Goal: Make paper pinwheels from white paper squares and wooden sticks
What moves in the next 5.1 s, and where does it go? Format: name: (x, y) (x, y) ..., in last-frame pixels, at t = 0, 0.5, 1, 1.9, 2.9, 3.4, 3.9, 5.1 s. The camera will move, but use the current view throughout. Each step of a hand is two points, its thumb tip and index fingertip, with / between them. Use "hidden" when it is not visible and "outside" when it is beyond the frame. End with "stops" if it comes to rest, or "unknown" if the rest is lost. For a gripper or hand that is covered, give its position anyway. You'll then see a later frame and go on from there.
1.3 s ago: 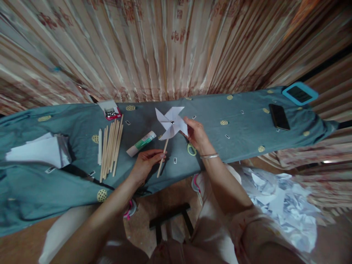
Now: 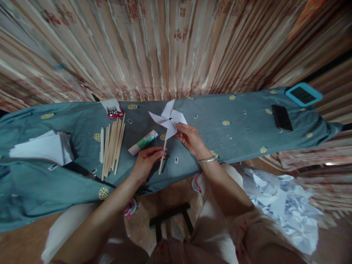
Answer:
white paper pinwheel on a wooden stick: (169, 123) (168, 122) (173, 126) (172, 125) (169, 123) (169, 123) (169, 123) (161, 119)
right hand: (175, 125)/(177, 129) (193, 113)/(188, 122) (186, 117)/(189, 121) (184, 118)/(188, 124) (180, 124)/(183, 128) (178, 126)/(181, 130) (176, 128)/(178, 132) (165, 142)/(166, 145)

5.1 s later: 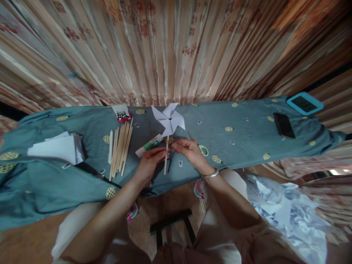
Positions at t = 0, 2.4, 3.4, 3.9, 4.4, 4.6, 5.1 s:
white paper pinwheel on a wooden stick: (169, 124) hidden (243, 108) stops
left hand: (170, 151)/(168, 150) (172, 156)/(170, 154) outside unknown

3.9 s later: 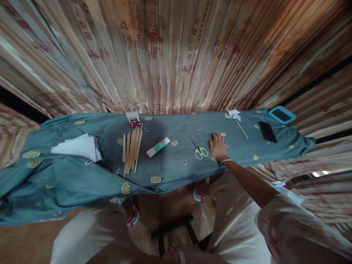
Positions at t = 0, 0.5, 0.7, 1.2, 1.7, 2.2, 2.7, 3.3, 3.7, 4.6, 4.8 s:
white paper square: hidden hidden hidden hidden (77, 148) (76, 147) (76, 144) (73, 144) (114, 148) (181, 156) (181, 156)
right hand: (211, 140)/(212, 134) (211, 141)/(212, 135) (210, 141)/(212, 135) (210, 141)/(213, 135) (210, 141)/(213, 135) (210, 141)/(213, 135) (210, 141)/(213, 135) (210, 141)/(213, 135) (210, 140)/(212, 135) (187, 168)/(182, 164) (188, 173)/(181, 168)

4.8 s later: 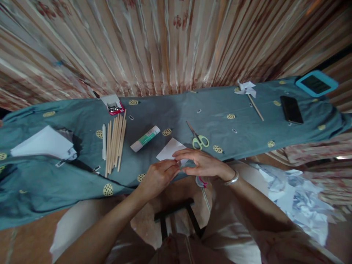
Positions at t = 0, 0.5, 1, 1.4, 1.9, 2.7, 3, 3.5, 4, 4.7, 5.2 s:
white paper square: (172, 150) (173, 154) (175, 157) (174, 153) (175, 142) (170, 153) (169, 151) (171, 153) (170, 151) stops
left hand: (179, 170)/(181, 170) (171, 158)/(170, 158) (170, 156)/(169, 159) (166, 155)/(167, 159) (160, 149)/(159, 150) (157, 154)/(155, 153) (163, 166)/(162, 158) (162, 165)/(165, 164) (164, 162)/(167, 152) (172, 176)/(174, 156) (173, 176)/(174, 156)
right hand: (181, 171)/(173, 165) (174, 160)/(173, 164) (171, 156)/(169, 155) (172, 146)/(172, 148) (182, 137)/(183, 136) (185, 159)/(179, 159) (181, 157)/(177, 157) (186, 156)/(185, 159) (177, 150)/(177, 153) stops

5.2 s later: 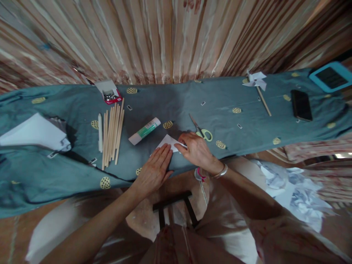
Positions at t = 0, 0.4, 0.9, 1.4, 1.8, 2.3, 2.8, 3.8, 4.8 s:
white paper square: (169, 144) (170, 144) (169, 146) (168, 143) (174, 146) (174, 151) (171, 157) (170, 155) (169, 150)
left hand: (173, 170)/(175, 151) (171, 169)/(172, 152) (153, 175)/(155, 158) (156, 169)/(153, 151) (168, 156)/(177, 144) (164, 158)/(169, 156) (163, 168)/(166, 164) (165, 164)/(168, 161) (163, 163)/(167, 157)
right hand: (176, 144)/(179, 145) (178, 148)/(180, 144) (194, 147)/(188, 145) (185, 150)/(185, 151) (186, 157)/(180, 156) (192, 155)/(181, 148) (184, 160)/(179, 161) (178, 153)/(179, 156) (180, 150)/(177, 151)

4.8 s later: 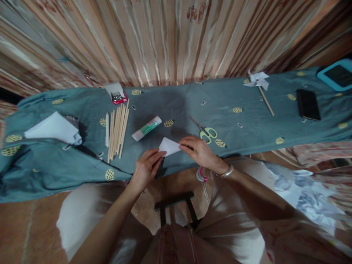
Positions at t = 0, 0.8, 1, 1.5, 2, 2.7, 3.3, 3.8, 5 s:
left hand: (162, 158)/(166, 153) (161, 156)/(164, 152) (161, 156)/(163, 152) (170, 161)/(175, 149) (172, 164)/(176, 149) (173, 164)/(175, 150) (175, 166)/(174, 150) (161, 170)/(166, 154) (160, 151)/(154, 139)
right hand: (179, 147)/(177, 148) (180, 145)/(175, 144) (180, 145)/(175, 144) (180, 145)/(175, 144) (180, 145)/(175, 144) (178, 148)/(175, 143) (175, 149)/(174, 141) (186, 145)/(182, 139) (177, 143)/(178, 140)

